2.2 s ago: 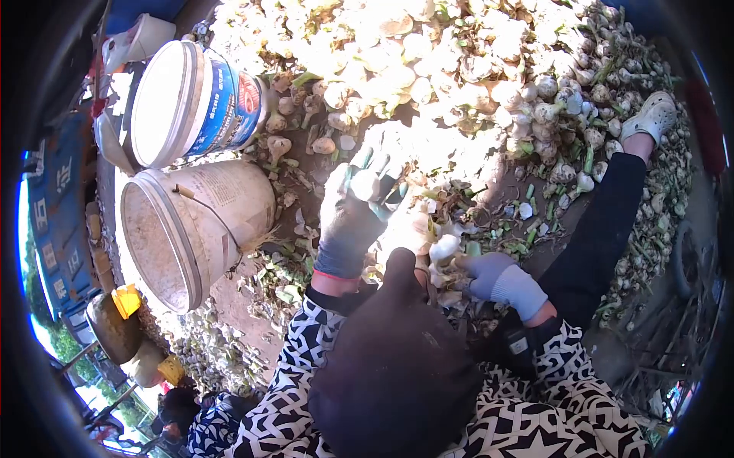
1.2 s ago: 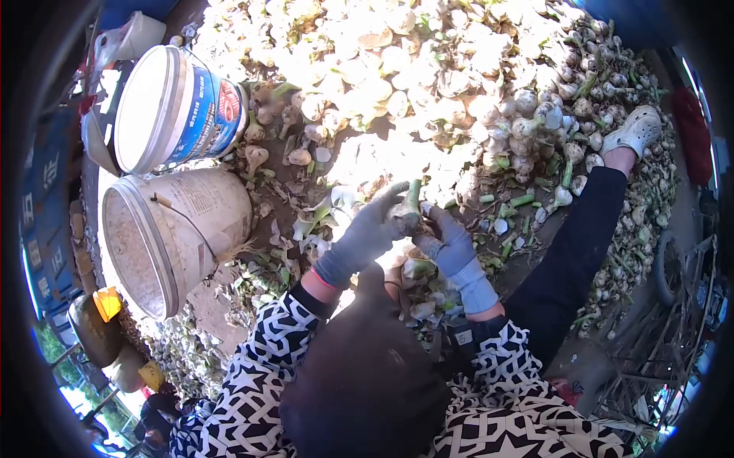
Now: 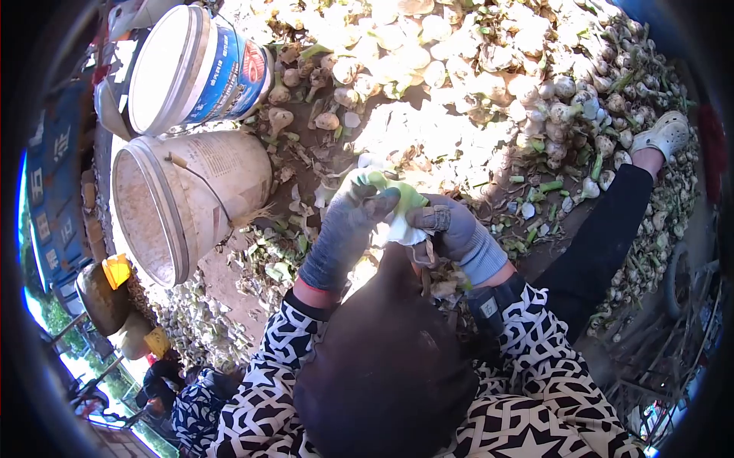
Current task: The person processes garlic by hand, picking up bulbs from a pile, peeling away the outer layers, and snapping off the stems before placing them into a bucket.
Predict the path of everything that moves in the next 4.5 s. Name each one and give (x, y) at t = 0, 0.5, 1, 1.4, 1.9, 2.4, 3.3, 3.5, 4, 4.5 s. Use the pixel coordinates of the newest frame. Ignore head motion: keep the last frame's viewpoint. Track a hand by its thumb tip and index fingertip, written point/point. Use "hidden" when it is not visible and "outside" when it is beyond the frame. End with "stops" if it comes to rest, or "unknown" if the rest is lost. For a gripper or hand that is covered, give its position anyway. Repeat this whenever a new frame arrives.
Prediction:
garlic bulb: (391, 206) (403, 214) (372, 189) (132, 220) hidden hidden hidden hidden hidden hidden
garlic bulb: (589, 188) (589, 188) (589, 188) (591, 188) (480, 187) (449, 179) (417, 196) (411, 210) (411, 205) (381, 184)
left hand: (389, 194)/(393, 178) (370, 193)/(397, 179) (342, 183)/(357, 183) (124, 252)/(105, 238) (479, 218)/(478, 161) (453, 196)/(452, 147) (425, 211)/(419, 176) (418, 163)/(433, 184) (419, 191)/(416, 158) (343, 148)/(384, 142)
right hand: (412, 214)/(390, 207) (469, 268)/(468, 263) (512, 258)/(498, 252) (584, 198)/(599, 180) (512, 176)/(484, 171) (469, 171)/(468, 166) (443, 197)/(434, 192) (427, 231)/(409, 217) (451, 203)/(409, 192) (530, 241)/(468, 235)

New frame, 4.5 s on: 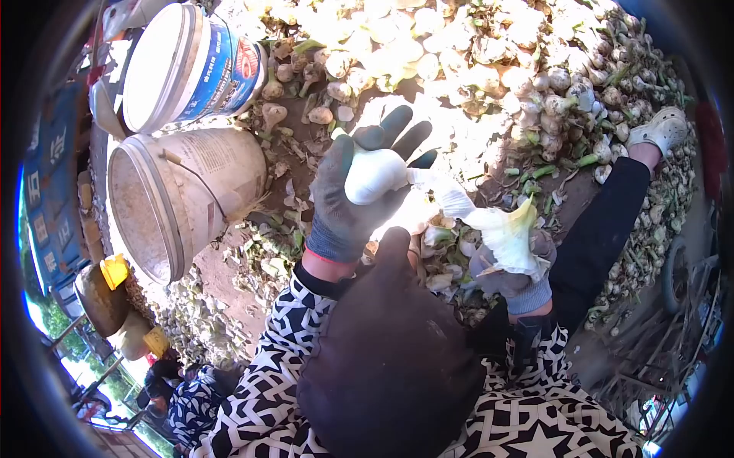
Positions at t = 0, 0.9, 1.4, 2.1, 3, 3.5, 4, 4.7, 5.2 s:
garlic bulb: (373, 175) (326, 145) hidden hidden hidden hidden hidden hidden hidden
garlic bulb: hidden (555, 141) (556, 119) (468, 150) (428, 175) (424, 214) (436, 217) (410, 201) (354, 160)
left hand: (333, 139)/(374, 132) (288, 145)/(309, 129) (323, 143)/(300, 109) (479, 187)/(465, 131) (424, 165)/(422, 126) (417, 194)/(436, 187) (434, 214)/(447, 201) (408, 181)/(415, 158) (338, 158)/(356, 142)
right hand: (523, 231)/(460, 226) (452, 214)/(463, 218) (547, 133)/(565, 130) (508, 165)/(504, 153) (451, 188)/(432, 189) (482, 206)/(441, 202) (548, 177)/(530, 180) (444, 194)/(446, 172) (454, 255)/(465, 246)

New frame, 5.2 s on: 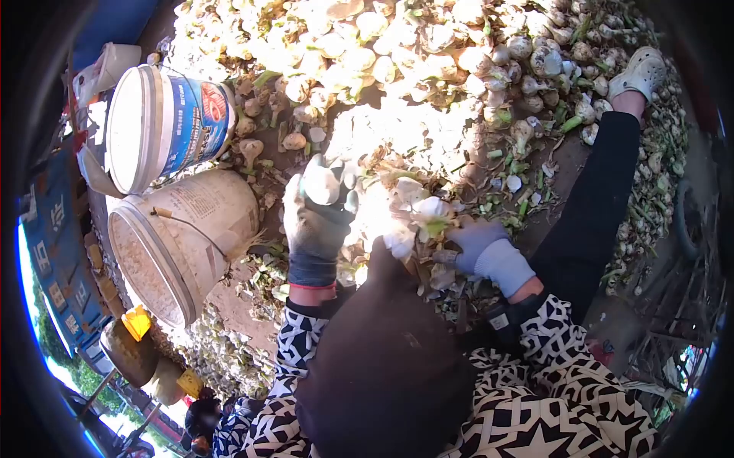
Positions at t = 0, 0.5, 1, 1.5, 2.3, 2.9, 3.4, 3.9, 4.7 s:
garlic bulb: (522, 134) (528, 130) (412, 161) (383, 199) (333, 193) (317, 190) (304, 193) (132, 279) hidden
garlic bulb: hidden hidden (518, 151) (518, 151) (518, 151) (518, 151) (518, 151) (518, 151) (409, 177)
left hand: (307, 184)/(323, 163) (202, 225)/(230, 183) (430, 192)/(406, 132) (392, 189)/(409, 186) (307, 167)/(347, 142) (281, 178)/(322, 141) (277, 176)/(309, 139) (118, 277)/(110, 264) (406, 199)/(391, 162)
right hand: (446, 253)/(457, 241) (526, 142)/(534, 123) (469, 152)/(458, 139) (428, 197)/(415, 190) (522, 310)/(477, 298) (407, 214)/(406, 214) (399, 213)/(397, 199) (505, 190)/(513, 181) (412, 173)/(413, 163)

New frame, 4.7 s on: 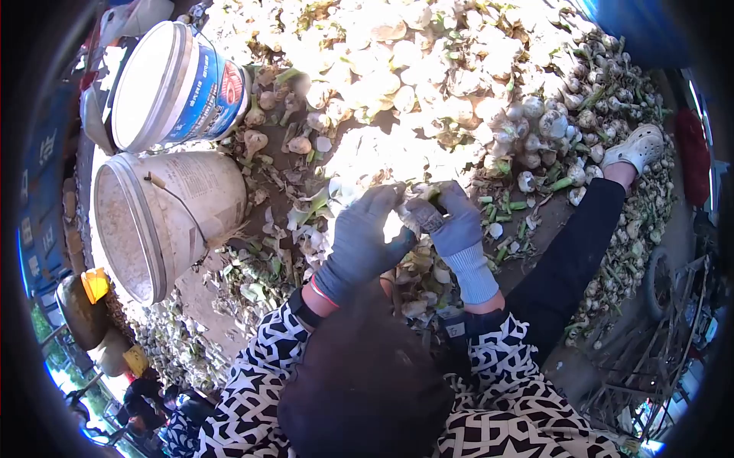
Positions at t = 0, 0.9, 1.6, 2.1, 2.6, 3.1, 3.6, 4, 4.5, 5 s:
garlic bulb: (407, 206) (384, 217) (357, 222) (215, 127) hidden hidden hidden hidden hidden hidden
left hand: (406, 226)/(402, 189) (373, 203)/(379, 202) (345, 194)/(378, 186) (190, 137)/(227, 104) (435, 231)/(431, 209) (532, 393)/(526, 306) unknown
right hand: (419, 203)/(420, 194) (403, 224)/(391, 230) (464, 285)/(433, 274) (460, 266)/(466, 256) (427, 196)/(419, 170) (540, 308)/(483, 225) outside outside outside (599, 345)/(604, 333)

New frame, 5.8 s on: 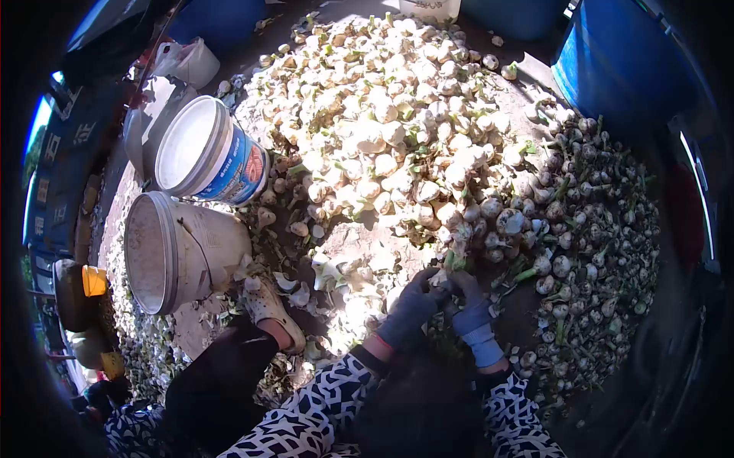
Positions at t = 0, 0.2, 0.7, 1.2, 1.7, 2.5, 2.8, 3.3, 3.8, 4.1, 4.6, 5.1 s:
garlic bulb: (440, 281) (425, 294) (422, 314) (371, 317) (346, 320) (320, 284) (313, 284) hidden hidden hidden hidden hidden
garlic bulb: hidden hidden hidden hidden hidden hidden (458, 266) (449, 271) (421, 307) (401, 320) (398, 321) (351, 308)
left hand: (445, 289)/(440, 270) (435, 313)/(422, 276) (425, 330)/(419, 292) (375, 307)/(369, 289) (321, 292)/(345, 266) (290, 275)/(311, 263) (290, 267)/(310, 263) (384, 290)/(377, 261) (425, 326)/(414, 280) (404, 313)/(398, 282) (402, 302)/(403, 293) (325, 275)/(355, 259)
right hand: (447, 299)/(456, 274) (445, 302)/(450, 283) (445, 308)/(439, 301) (378, 318)/(370, 314) (429, 359)/(401, 346) (370, 320)/(365, 318) (392, 331)/(391, 325) (459, 271)/(464, 265) (434, 300)/(435, 292) (421, 326)/(410, 313) (445, 302)/(424, 300) (459, 356)/(466, 341)

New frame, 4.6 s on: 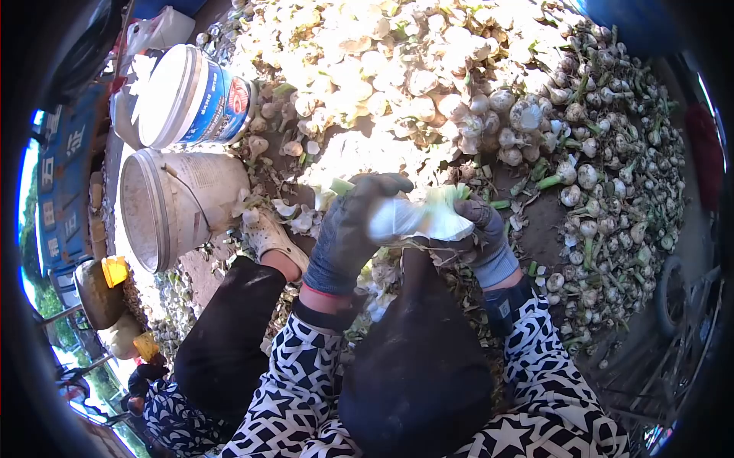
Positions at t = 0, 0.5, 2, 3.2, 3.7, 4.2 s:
garlic bulb: (388, 220) (328, 209) hidden hidden hidden hidden
garlic bulb: hidden hidden (472, 144) (427, 204) (408, 223) (393, 225)
left hand: (394, 195)/(397, 188) (299, 177)/(332, 151) (257, 184)/(288, 170) (438, 223)/(416, 164) (415, 226)/(414, 187) (409, 216)/(401, 193)
right hand: (453, 198)/(428, 198) (478, 273)/(486, 256) (465, 153)/(485, 139) (434, 195)/(434, 197) (434, 214)/(425, 222) (446, 202)/(424, 215)

